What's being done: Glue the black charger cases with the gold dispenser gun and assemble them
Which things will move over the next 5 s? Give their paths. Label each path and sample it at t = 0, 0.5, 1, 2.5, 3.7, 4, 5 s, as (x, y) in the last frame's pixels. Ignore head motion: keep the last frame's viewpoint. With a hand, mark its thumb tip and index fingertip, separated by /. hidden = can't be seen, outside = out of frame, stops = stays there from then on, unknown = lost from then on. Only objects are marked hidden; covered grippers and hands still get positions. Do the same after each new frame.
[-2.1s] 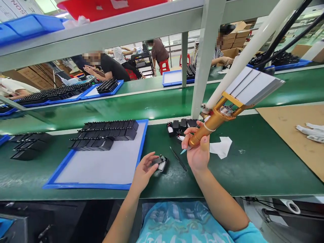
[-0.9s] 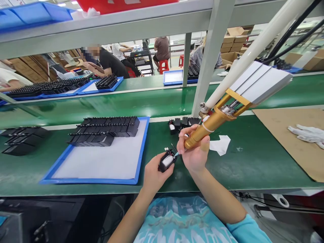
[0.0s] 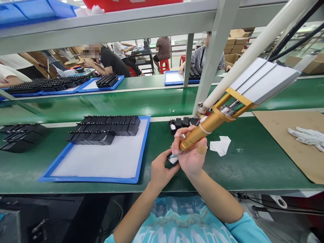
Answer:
gold dispenser gun: (214, 120) (216, 119) (220, 118) stops
black charger case: (172, 159) (165, 159) (168, 157) (167, 154) (108, 134) (114, 138) (114, 138)
black charger case: (173, 127) (173, 127) (173, 127) (173, 127) (173, 127) (173, 127) (163, 160)
left hand: (177, 161)/(174, 151) (168, 162)/(166, 152) (166, 159)/(172, 150) (160, 148)/(167, 143) (118, 134)/(115, 127) (163, 135)/(157, 120) (164, 167)/(164, 153)
right hand: (205, 137)/(189, 130) (211, 134)/(194, 122) (213, 132)/(199, 122) (214, 130)/(204, 121) (214, 131)/(204, 120) (213, 131)/(203, 120) (212, 133)/(202, 121)

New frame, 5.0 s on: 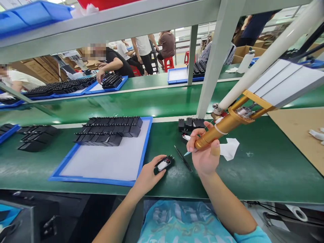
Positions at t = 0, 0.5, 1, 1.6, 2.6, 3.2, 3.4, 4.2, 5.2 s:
gold dispenser gun: (228, 124) (226, 123) (226, 124) (224, 128) (217, 128) (222, 125) (226, 122) (227, 124) (227, 125)
black charger case: (164, 164) (166, 171) (164, 172) (168, 171) (171, 168) (165, 164) (165, 159) (170, 162) (175, 160)
left hand: (165, 171)/(166, 156) (169, 175)/(173, 162) (167, 173)/(166, 164) (173, 171)/(169, 162) (177, 168)/(175, 158) (171, 166)/(167, 159) (172, 160)/(170, 150) (169, 163)/(173, 153) (173, 165)/(176, 154)
right hand: (216, 138)/(205, 124) (215, 138)/(204, 127) (217, 140)/(203, 127) (217, 146)/(197, 135) (207, 147)/(189, 132) (218, 143)/(198, 126) (222, 140)/(203, 125) (222, 138)/(207, 122) (220, 138)/(205, 124)

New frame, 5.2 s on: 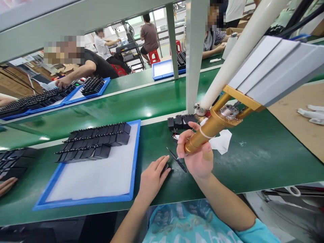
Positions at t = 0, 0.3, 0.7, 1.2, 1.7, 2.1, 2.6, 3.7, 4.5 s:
gold dispenser gun: (214, 125) (214, 124) (214, 121) (214, 121) (215, 119) (216, 120) (213, 122) (207, 121) (217, 120)
black charger case: (165, 168) (165, 168) (156, 171) (153, 180) (153, 181) (154, 181) (156, 164) (158, 159) (155, 171)
left hand: (168, 168)/(169, 157) (166, 169)/(168, 159) (148, 161)/(157, 149) (143, 173)/(152, 156) (143, 180)/(150, 158) (145, 181)/(151, 159) (160, 163)/(153, 146) (153, 150)/(163, 149) (140, 164)/(162, 158)
right hand: (208, 141)/(191, 125) (207, 141)/(191, 126) (207, 138)/(194, 125) (206, 138)/(194, 124) (206, 138)/(194, 122) (205, 138)/(194, 122) (205, 138)/(193, 125) (202, 136)/(194, 129) (206, 137)/(200, 122)

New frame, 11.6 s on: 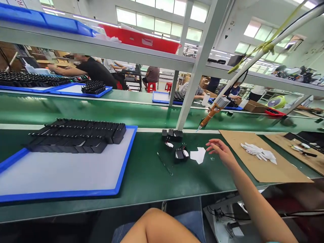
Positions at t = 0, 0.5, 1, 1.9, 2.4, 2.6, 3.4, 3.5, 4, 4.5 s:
gold dispenser gun: (211, 113) (211, 113) (212, 117) (218, 127) (218, 128) (219, 129) (210, 133) (208, 132) stops
black charger case: hidden (197, 120) (197, 120) (197, 120) (181, 106) (174, 109) (148, 175) (149, 177) (151, 178) (152, 175)
right hand: (211, 144)/(209, 142) (205, 116)/(211, 111) (199, 123)/(201, 117) (203, 137)/(200, 139) (203, 138)/(200, 140) (204, 138)/(202, 141) (193, 143)/(193, 131) (191, 141)/(190, 130) stops

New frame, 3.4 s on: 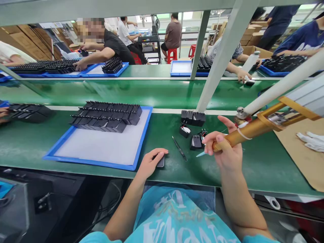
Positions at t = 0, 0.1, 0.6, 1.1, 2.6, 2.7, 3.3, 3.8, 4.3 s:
gold dispenser gun: (252, 129) (249, 127) (247, 125) (247, 124) (244, 123) (245, 123) (247, 122) (243, 121) (237, 126)
black charger case: (160, 161) (161, 162) (163, 163) (164, 161) stops
left hand: (164, 152)/(168, 154) (165, 152)/(169, 157) (167, 156)/(170, 158) (168, 156)/(172, 152) (173, 156)/(176, 156) (171, 154)/(174, 155) (171, 159)/(174, 155) (165, 161)/(162, 147) (168, 168)/(166, 152)
right hand: (217, 134)/(219, 117) (214, 133)/(215, 115) (213, 131)/(216, 115) (212, 131)/(216, 115) (210, 131)/(215, 117) (210, 130)/(216, 117) (212, 130)/(218, 116) (218, 129)/(214, 119) (217, 133)/(209, 121)

